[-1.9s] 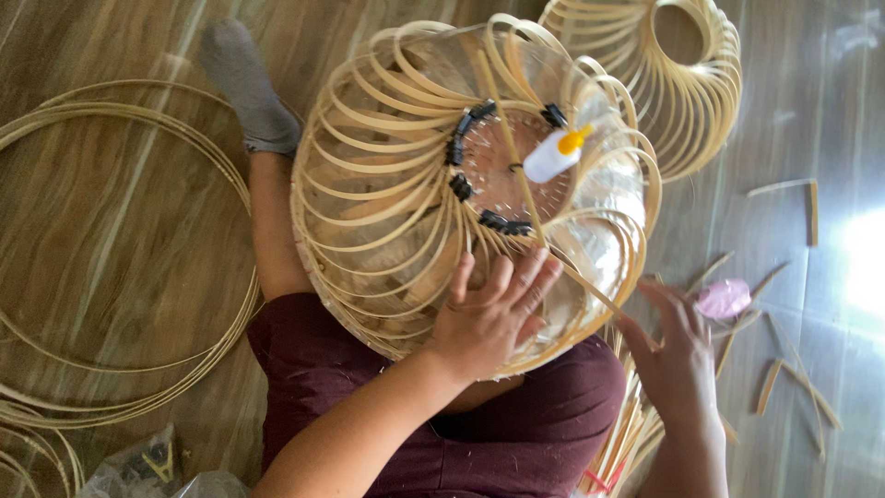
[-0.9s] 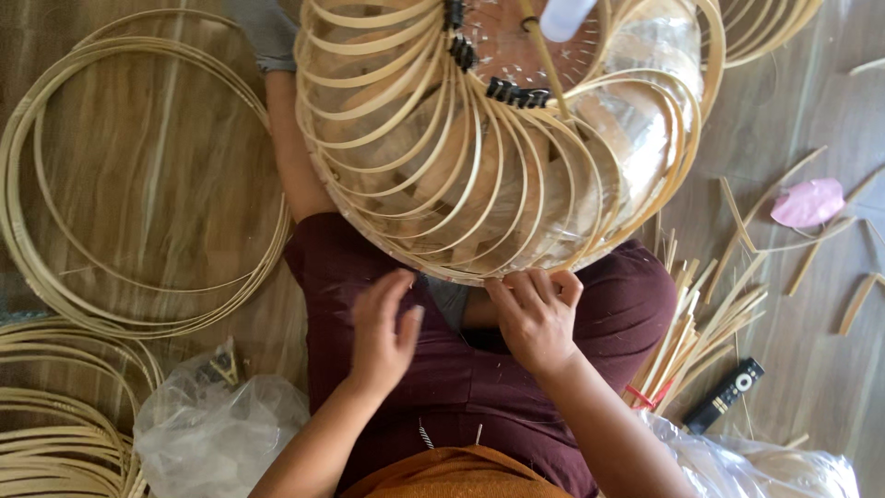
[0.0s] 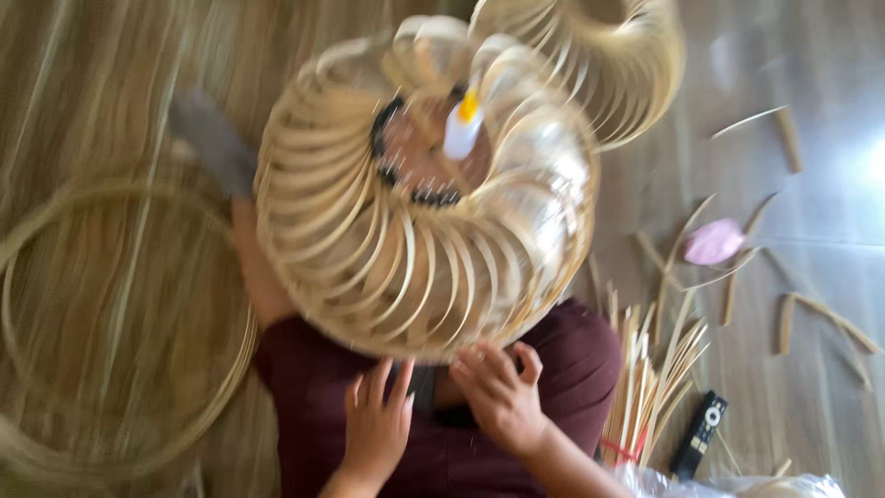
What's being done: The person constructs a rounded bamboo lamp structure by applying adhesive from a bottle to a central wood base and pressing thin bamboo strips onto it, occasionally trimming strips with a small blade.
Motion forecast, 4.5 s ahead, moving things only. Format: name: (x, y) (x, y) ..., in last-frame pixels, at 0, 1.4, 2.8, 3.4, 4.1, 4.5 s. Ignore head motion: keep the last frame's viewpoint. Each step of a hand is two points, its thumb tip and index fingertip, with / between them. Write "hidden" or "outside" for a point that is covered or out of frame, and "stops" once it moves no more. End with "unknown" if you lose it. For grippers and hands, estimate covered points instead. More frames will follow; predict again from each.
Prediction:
round bamboo lamp frame on mold: (426, 191) (428, 190) (423, 209) (424, 201) stops
thin bamboo strip: hidden hidden (700, 319) (462, 334) (449, 334) (457, 339)
left hand: (409, 401)/(408, 356) (318, 329)/(283, 283) (400, 209)/(386, 211) (465, 321)/(461, 314) (438, 318)/(446, 309) (456, 329)/(463, 309)
right hand: (471, 384)/(455, 363) (501, 379)/(492, 360) (675, 355)/(677, 351) (501, 380)/(505, 372) (488, 375)/(486, 373) (482, 380)/(484, 369)

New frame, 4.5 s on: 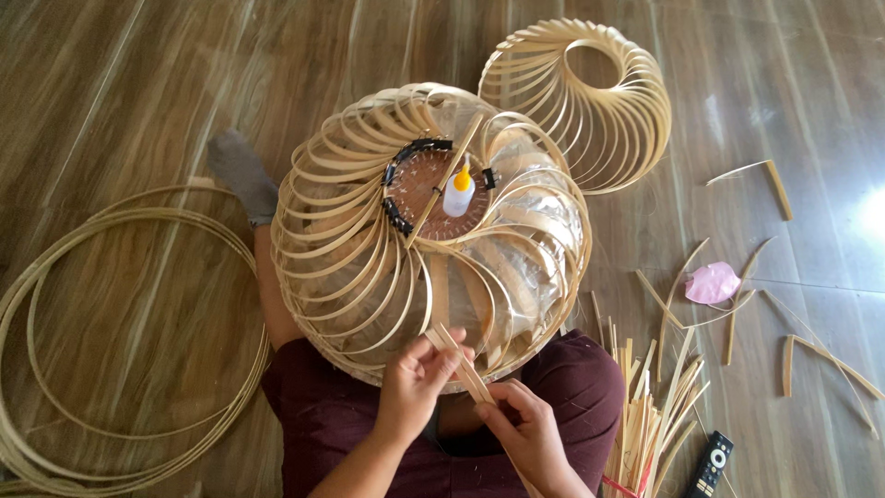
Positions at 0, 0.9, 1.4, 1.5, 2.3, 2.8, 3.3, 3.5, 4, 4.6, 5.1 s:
round bamboo lamp frame on mold: (431, 235) (418, 237) (405, 231) (404, 231) (405, 233) (404, 231) (401, 229) (402, 233) (404, 240) (398, 234) (395, 236)
glue bottle with yellow nozzle: (459, 191) (459, 191) (459, 191) (459, 191) (459, 191) (459, 191) (459, 191) (459, 191) (509, 191) (479, 260) (465, 258)
thin bamboo strip: (456, 368) (473, 289) (469, 285) (471, 285) (499, 331) (503, 337) (471, 289) (509, 340) stops
thin bamboo strip: (466, 364) (479, 282) (475, 279) (476, 279) (484, 279) (479, 276) (476, 274) (518, 323) (513, 311) (485, 284) (479, 283)
left hand: (456, 357)/(462, 339) (433, 301)/(439, 271) (435, 302)/(445, 267) (434, 302)/(446, 267) (430, 303)/(444, 265) (429, 302)/(444, 263) (437, 305)/(444, 260) (439, 305)/(446, 257) (436, 307)/(448, 260) (442, 304)/(445, 259) (443, 304)/(446, 260)
right hand: (479, 409)/(481, 399) (509, 334)/(510, 314) (505, 325)/(506, 307) (504, 324)/(506, 308) (520, 316)/(507, 292) (513, 306)/(494, 283) (500, 299)/(488, 278) (492, 267)/(494, 241) (496, 214)/(523, 201) (481, 272)/(495, 240) (466, 270)/(478, 237)

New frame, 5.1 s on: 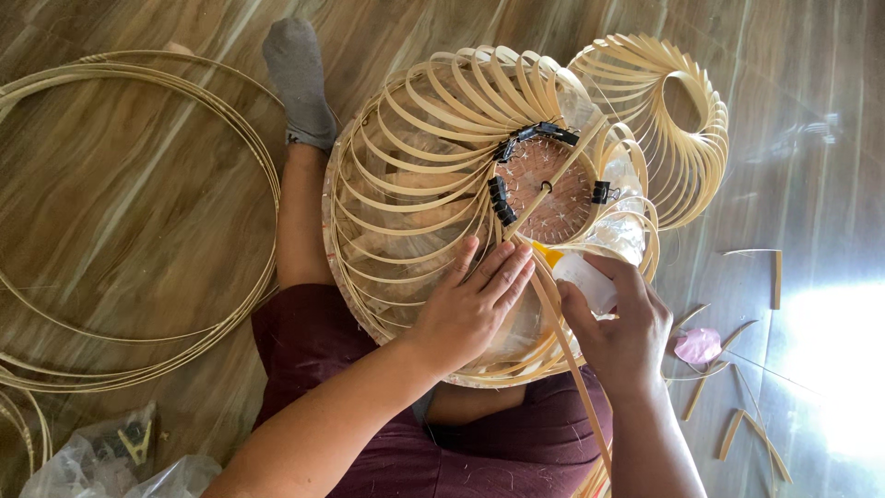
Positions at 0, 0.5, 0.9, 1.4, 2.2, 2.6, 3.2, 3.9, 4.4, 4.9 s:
round bamboo lamp frame on mold: (488, 217) (488, 217) (487, 215) (486, 214) (494, 215) (506, 226) (516, 229) (524, 232) (499, 219) (487, 218)
glue bottle with yellow nozzle: (581, 277) (581, 271) (571, 258) (586, 264) (625, 245) (584, 165) (545, 162) stops
thin bamboo strip: (570, 360) (570, 356) (567, 354) (567, 352) (571, 354) (560, 329) (561, 334) (562, 339) (574, 350) (569, 362)
thin bamboo strip: (556, 297) (556, 292) (585, 349) (584, 345) (585, 338) (572, 317) (573, 322) (575, 326) (585, 334) (584, 349)
black binder clip: (600, 192) (600, 192) (600, 192) (600, 192) (600, 192) (600, 192) (600, 192) (602, 197) (610, 188) (519, 233)
left hand: (506, 304)/(528, 261) (510, 306)/(533, 262) (512, 307)/(532, 262) (510, 309)/(533, 262) (500, 306)/(530, 259) (493, 307)/(527, 263) (488, 308)/(515, 271) (491, 304)/(529, 266) (494, 309)/(526, 264) (502, 305)/(525, 261)
right hand: (565, 285)/(591, 256) (569, 280)/(597, 255) (555, 264)/(582, 243) (572, 267)/(600, 246) (631, 264)/(622, 239) (566, 189)/(582, 167) (529, 244)/(535, 222) (596, 201)/(617, 208) (620, 194)/(625, 201) (531, 234)/(541, 225)

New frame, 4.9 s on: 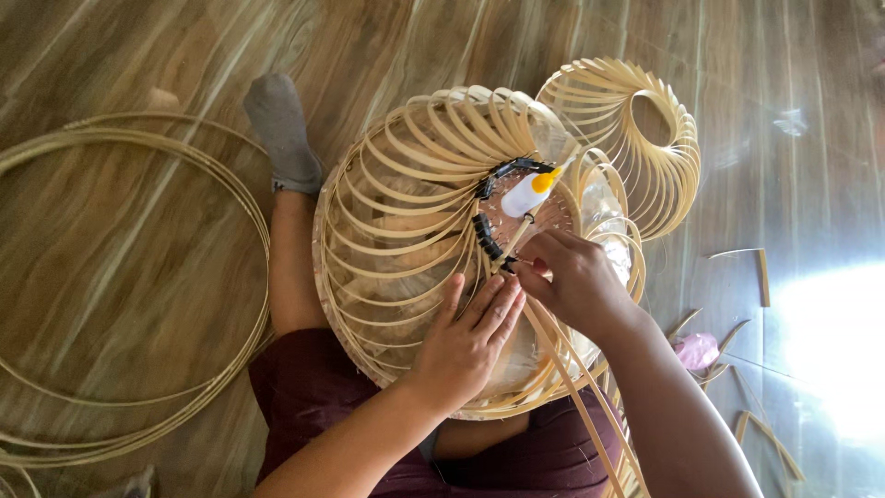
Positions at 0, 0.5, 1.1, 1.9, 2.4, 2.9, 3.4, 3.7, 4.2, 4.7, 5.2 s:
round bamboo lamp frame on mold: (477, 252) (470, 248) (471, 255) (477, 246) (479, 243) (476, 243) (501, 254) stops
thin bamboo strip: (571, 387) (566, 384) (560, 367) (555, 353) (552, 353) (570, 382) (567, 369) (564, 364) (568, 367) (571, 378) (576, 395)
thin bamboo strip: (585, 373) (576, 360) hidden hidden hidden (577, 352) (571, 344) (569, 341) (572, 342) (579, 358) (581, 362)
black binder clip: (509, 264) (505, 261) (508, 265) (508, 236) (509, 232) hidden hidden hidden hidden hidden hidden
black binder clip: hidden hidden hidden hidden hidden hidden (550, 169) (551, 169) (551, 168) (612, 199) hidden
right hand: (521, 265)/(529, 256) (517, 265)/(527, 256) (516, 269)/(524, 252) (527, 236)/(522, 229) (526, 230)/(520, 227) (579, 206)/(576, 195) (549, 172)/(553, 158) (553, 168)/(556, 159) (555, 159)/(556, 154) (630, 179)/(614, 175) (513, 253)/(516, 246)

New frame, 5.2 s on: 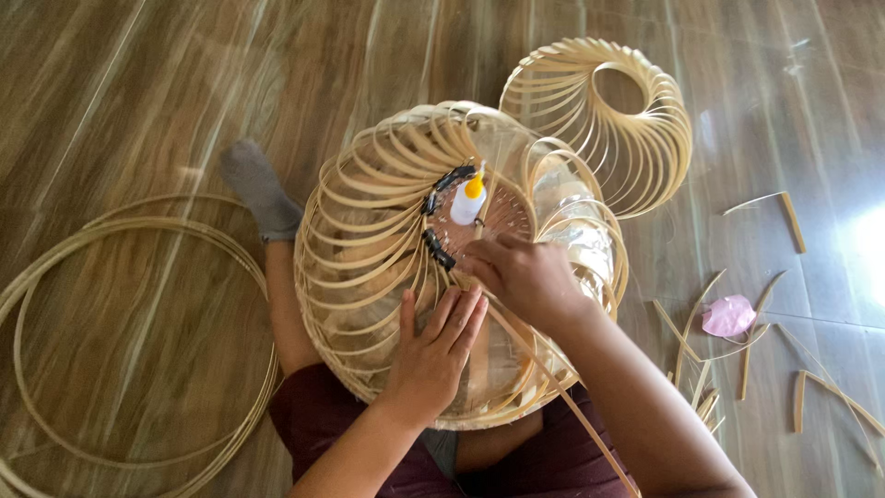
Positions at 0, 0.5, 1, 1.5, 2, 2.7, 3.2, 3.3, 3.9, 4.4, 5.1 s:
round bamboo lamp frame on mold: (460, 266) (459, 263) (457, 261) (457, 273) (457, 258) (454, 254) (446, 252) (449, 252) (448, 247) (448, 246) (454, 257)
thin bamboo strip: (556, 387) (554, 385) (555, 383) (546, 371) (540, 357) (541, 367) (532, 364) (535, 365) (534, 366) (524, 351) (575, 402)
thin bamboo strip: (555, 353) (559, 356) (559, 355) (544, 346) (551, 345) (560, 343) (559, 342) (562, 341) (561, 337) (548, 328) (602, 312)
black binder clip: hidden hidden hidden hidden (470, 247) (467, 263) (459, 263) (461, 266) (474, 251) stops
left hand: (463, 344)/(480, 298) (466, 347)/(488, 299) (462, 348)/(492, 302) (465, 349)/(491, 302) (472, 350)/(494, 301) (476, 342)/(494, 298) (478, 342)/(492, 297) (473, 341)/(492, 297) (476, 341)/(494, 295) (482, 341)/(494, 295) (484, 330)/(516, 291)
right hand: (460, 261)/(467, 252) (463, 261)/(469, 251) (482, 257)/(484, 242) (499, 197)/(487, 190) (470, 257)/(484, 218) (473, 274)/(467, 247) (467, 261)/(470, 248) (469, 262)/(471, 251) (471, 271)/(471, 233) (525, 402)/(526, 369) (536, 395)/(520, 380)

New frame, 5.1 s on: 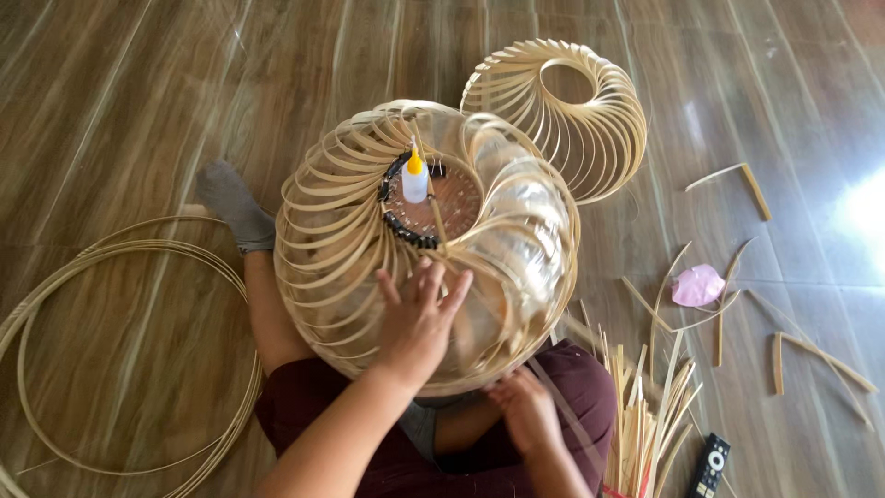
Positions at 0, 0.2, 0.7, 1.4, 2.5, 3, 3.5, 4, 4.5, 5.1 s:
round bamboo lamp frame on mold: (427, 248) (425, 240) (429, 234) (429, 234) (442, 231) (447, 234) (449, 243) (450, 253) (410, 265) (440, 225)
thin bamboo strip: (532, 367) (532, 323) (525, 340) (515, 367) (509, 276) (519, 273) (524, 273) (518, 281) (488, 300) (488, 300)
left hand: (446, 307)/(472, 267) (462, 305)/(477, 265) (414, 338)/(425, 300) (343, 398)/(337, 369) (384, 380)/(377, 362) (359, 351)/(365, 336) (365, 349)/(370, 346) (365, 352)/(371, 350) (375, 371)/(376, 357) (404, 399)/(410, 394)
right hand: (510, 372)/(496, 359) (533, 385)/(541, 359) (495, 462)/(473, 438) (466, 474)/(455, 432) (395, 362)/(401, 358) (400, 366)/(390, 362) (393, 364)/(384, 361) (394, 372)/(382, 359) (628, 398)/(634, 394) (592, 412)/(599, 409)

